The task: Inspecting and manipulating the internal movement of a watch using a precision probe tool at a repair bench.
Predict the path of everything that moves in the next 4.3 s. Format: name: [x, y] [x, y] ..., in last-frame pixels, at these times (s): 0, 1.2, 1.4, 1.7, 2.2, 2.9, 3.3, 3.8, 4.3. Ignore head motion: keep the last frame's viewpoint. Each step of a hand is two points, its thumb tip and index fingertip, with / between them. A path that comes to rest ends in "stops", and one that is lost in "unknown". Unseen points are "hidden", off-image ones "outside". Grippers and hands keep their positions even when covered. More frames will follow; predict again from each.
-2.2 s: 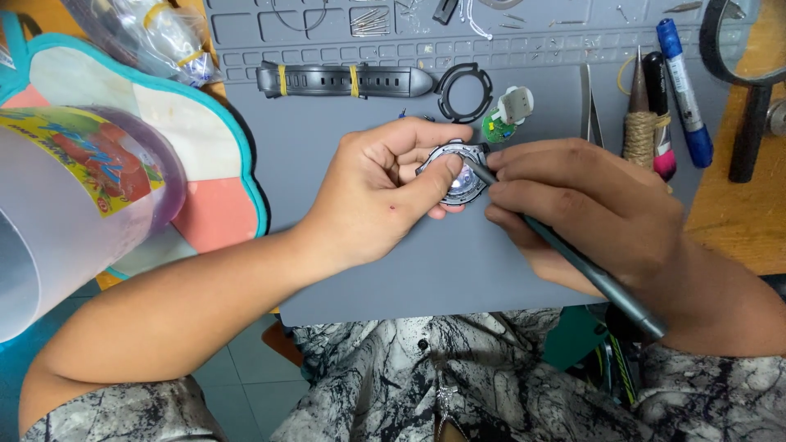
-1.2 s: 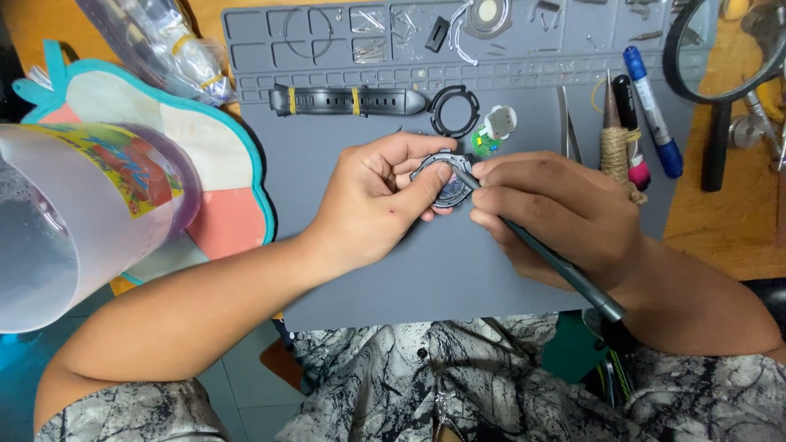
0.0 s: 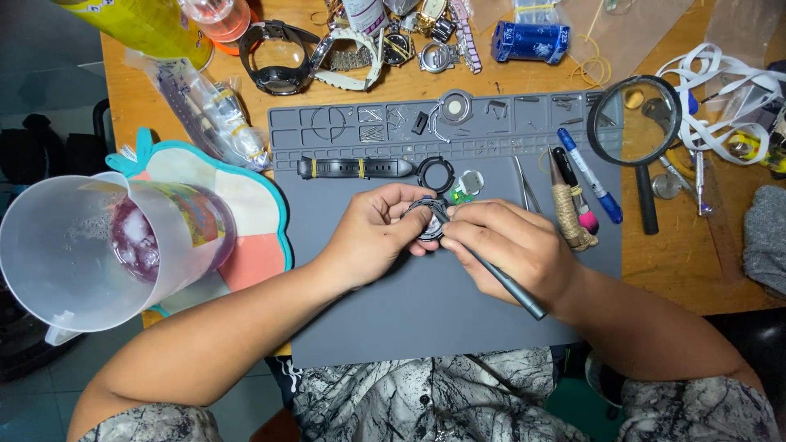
black round watch case: [427, 220] [436, 251] [440, 259] [444, 257] [447, 238] [447, 235] [448, 224] stops
dark gray precision screwdriver: [491, 269] [518, 294] [524, 285] [539, 268] [535, 253] [529, 252] [514, 266] [516, 271] [515, 250]
left hand: [429, 211]/[437, 201] [434, 225]/[445, 224] [436, 234]/[441, 233] [439, 235]/[440, 234] [431, 214]/[453, 217] [430, 212]/[454, 214] [426, 205]/[440, 206] [430, 209]/[441, 213] [432, 207]/[445, 190]
right hand: [448, 236]/[448, 231] [467, 268]/[465, 257] [474, 264]/[468, 259] [483, 252]/[477, 253] [483, 233]/[483, 232] [474, 236]/[476, 232] [463, 243]/[467, 234] [454, 259]/[468, 238] [460, 246]/[453, 227]

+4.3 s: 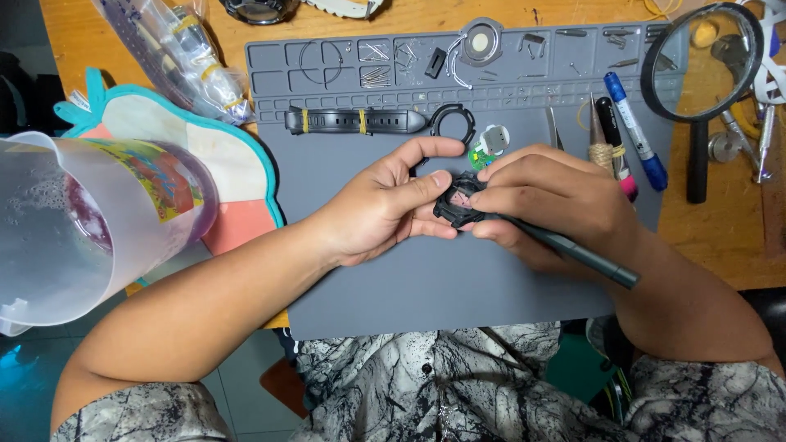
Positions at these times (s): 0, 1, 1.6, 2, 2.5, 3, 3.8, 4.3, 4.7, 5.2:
black round watch case: [461, 199] [457, 173] [461, 179] [458, 177] [456, 180] [455, 185] [454, 207] [450, 194] [447, 186] [455, 215]
dark gray precision screwdriver: [551, 239] [579, 219] [557, 226] [549, 225] [551, 223] [561, 218] [581, 147] [560, 93] [503, 169] [484, 197]
left hand: [444, 176]/[461, 153] [453, 202]/[451, 126] [455, 212]/[453, 132] [455, 208]/[458, 133] [453, 212]/[455, 139] [449, 192]/[463, 149] [461, 209]/[466, 176] [453, 195]/[464, 162] [444, 184]/[440, 170] [449, 217]/[429, 209]
right hand: [482, 232]/[473, 206] [498, 210]/[508, 186] [492, 221]/[493, 198] [490, 217]/[489, 198] [493, 218]/[490, 202] [507, 216]/[500, 196] [507, 170]/[531, 157] [523, 70]/[512, 76] [459, 187]/[463, 177] [466, 215]/[469, 214]

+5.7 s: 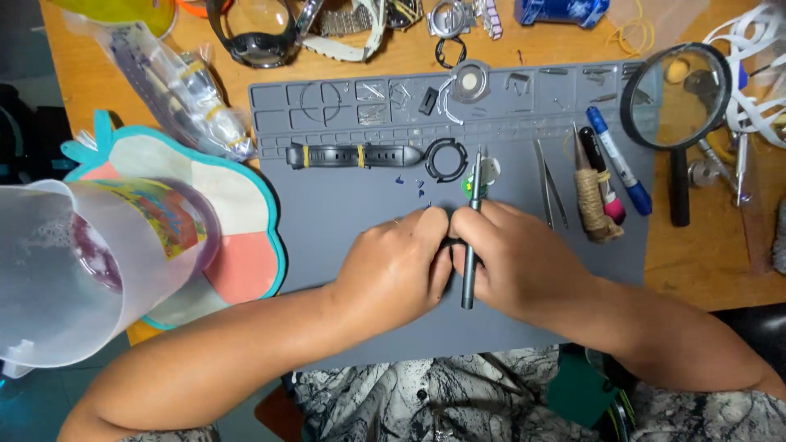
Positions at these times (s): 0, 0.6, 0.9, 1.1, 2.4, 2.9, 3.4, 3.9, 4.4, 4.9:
black round watch case: [450, 241] [449, 252] [442, 249] [450, 288] [451, 266] [428, 255] stops
dark gray precision screwdriver: [473, 231] [484, 240] [491, 257] [539, 233] [532, 221] stops
metal tweezers: [549, 184] [549, 184] [549, 184] [549, 184] [549, 184] [549, 184] [549, 184] [540, 196] [573, 182] [454, 207]
black watch straps with yellow bands: [354, 156] [354, 156] [354, 156] [354, 156] [354, 156] [354, 156] [341, 170] [325, 168] [331, 180] [331, 184]
left hand: [443, 247]/[431, 244] [449, 265]/[437, 247] [440, 260]/[435, 253] [447, 290]/[451, 282] [454, 279]/[467, 256] [399, 209]/[405, 176] [366, 189]/[375, 164] [320, 199]/[333, 180] [335, 209]/[334, 192] [340, 189]/[331, 182]
right hand: [465, 244]/[480, 252] [472, 260]/[475, 252] [472, 268]/[458, 253] [484, 249]/[508, 239] [488, 193]/[471, 176] [459, 188]/[460, 177] [716, 154]/[690, 115] [552, 206]/[551, 191] [579, 186]/[582, 180] [454, 192]/[453, 186]

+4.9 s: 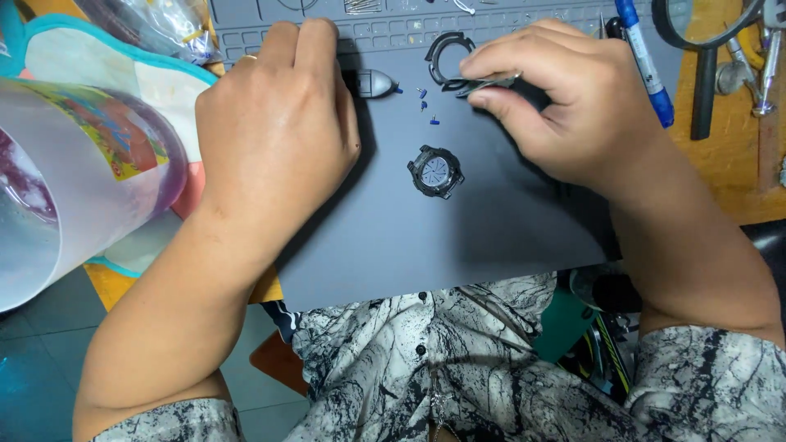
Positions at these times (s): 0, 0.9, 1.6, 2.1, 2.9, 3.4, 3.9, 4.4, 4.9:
metal tweezers: [485, 83] [472, 50] [470, 57] [468, 62] [426, 83] [428, 16] [431, 54] [435, 100] [423, 105]
small blue watch button: [422, 93] [422, 93] [422, 93] [422, 93] [417, 86] [422, 27] stops
left hand: [324, 86]/[312, 73] [346, 73]/[320, 79] [347, 72]/[321, 78] [342, 82]/[315, 85] stops
right hand: [470, 83]/[470, 74] [471, 54]/[474, 52] unknown

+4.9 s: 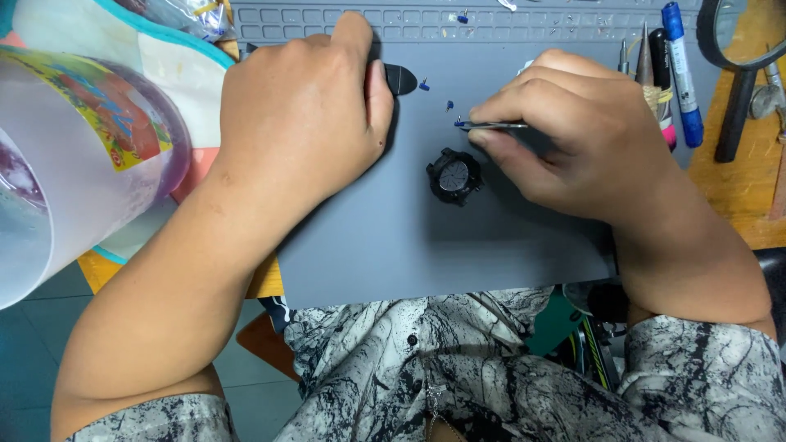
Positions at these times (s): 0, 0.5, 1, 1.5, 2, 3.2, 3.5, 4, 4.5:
metal tweezers: [495, 125] [495, 125] [508, 106] [492, 122] [514, 32] [483, 107] [481, 106] [505, 76] [531, 43]
small blue watch button: [459, 123] [458, 124] [457, 123] [458, 123] [467, 32] stops
right hand: [475, 136]/[479, 123] [473, 135]/[478, 124] [483, 110]/[492, 104] [473, 134]/[480, 121] [494, 30]/[505, 27] [457, 113]/[463, 102] [454, 110]/[463, 103] unknown

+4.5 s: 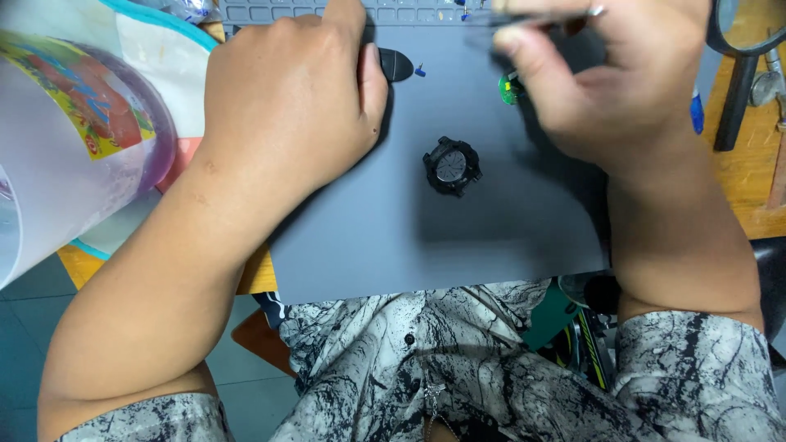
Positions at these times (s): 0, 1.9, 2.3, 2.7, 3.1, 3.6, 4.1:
black round watch case: [452, 166] [459, 172] [511, 139] [481, 111] [483, 106] [468, 117] [479, 139]
metal tweezers: [536, 20] [646, 59] [630, 54] [702, 128] [677, 138] [701, 121] [594, 179]
left hand: [362, 54]/[337, 39] [456, 207]/[481, 124] [495, 166]/[531, 106] [463, 86]/[522, 78] [463, 83]/[520, 74] [490, 146]/[511, 119] [498, 115]/[486, 180]
right hand: [503, 17]/[520, 17] [623, 75]/[627, 52] [612, 81]/[594, 63] [667, 147]/[693, 102] [669, 160]/[682, 122] [702, 145]/[722, 81] [576, 168]/[571, 178]

